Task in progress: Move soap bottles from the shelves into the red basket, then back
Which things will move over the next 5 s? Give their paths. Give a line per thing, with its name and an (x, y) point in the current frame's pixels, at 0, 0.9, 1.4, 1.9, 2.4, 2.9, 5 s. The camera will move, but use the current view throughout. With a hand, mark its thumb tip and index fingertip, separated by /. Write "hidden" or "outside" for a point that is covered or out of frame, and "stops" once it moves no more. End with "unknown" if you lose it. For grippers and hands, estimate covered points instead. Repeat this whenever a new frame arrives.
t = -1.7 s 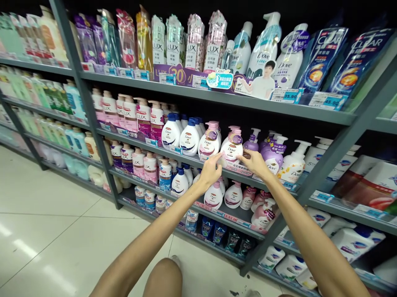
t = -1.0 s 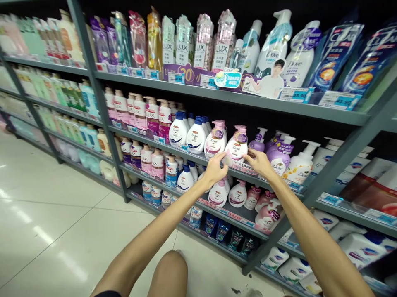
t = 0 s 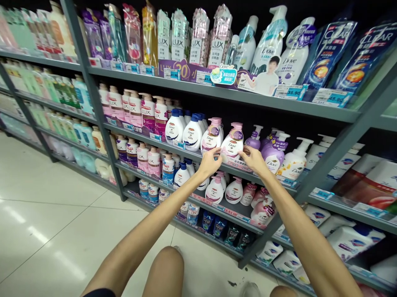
left hand: (220, 158)/(223, 149) (202, 150)/(204, 147) (203, 148)/(204, 148) (219, 137)/(209, 130) (218, 137)/(209, 132) (220, 140)/(210, 134) (222, 250)/(212, 247)
right hand: (238, 152)/(238, 148) (218, 155)/(218, 153) (220, 152)/(221, 152) (234, 147)/(240, 142) (235, 148)/(239, 142) (235, 148)/(239, 142) outside

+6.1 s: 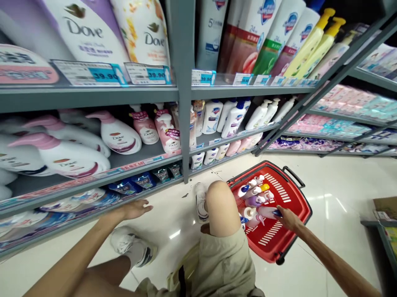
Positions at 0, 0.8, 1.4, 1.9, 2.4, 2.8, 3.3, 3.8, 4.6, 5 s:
white Dove bottle with blue pump: (269, 213) (146, 183) (123, 172) (124, 175) (124, 174) (122, 175) (117, 172) outside outside outside
left hand: (155, 205)/(150, 204) (138, 184)/(151, 176) (92, 169)/(129, 166) (95, 171)/(131, 168) (93, 170)/(130, 165) (95, 171)/(129, 167) (93, 173)/(112, 167) outside outside (23, 188)/outside
right hand: (276, 214)/(277, 212) (143, 149)/(155, 147) (127, 172)/(131, 165) (128, 176)/(132, 170) (130, 175)/(134, 170) (128, 176)/(136, 175) (126, 155)/(127, 152) outside outside outside

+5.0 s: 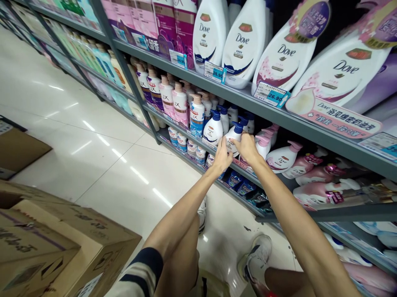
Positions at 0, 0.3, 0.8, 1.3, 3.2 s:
left hand: (231, 153)/(225, 136) (229, 154)/(226, 136) (229, 156)/(226, 137) (234, 149)/(236, 148) (248, 160)/(247, 146)
right hand: (231, 139)/(237, 136) (232, 141)/(238, 136) (234, 140)/(239, 135) (253, 163)/(255, 161) (253, 160)/(265, 154)

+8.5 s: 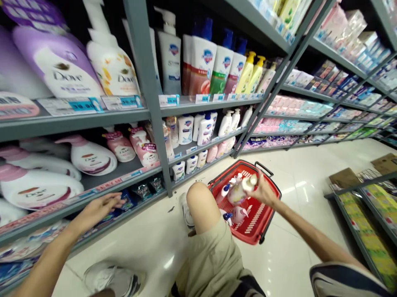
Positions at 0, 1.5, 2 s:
yellow-green herbal pump bottle: (242, 190) (118, 185) (147, 180)
left hand: (126, 197)/(124, 198) (117, 193)/(122, 178) (146, 187)/(148, 174)
right hand: (246, 192)/(254, 168) (187, 191)/(188, 189) (194, 196)/(197, 194)

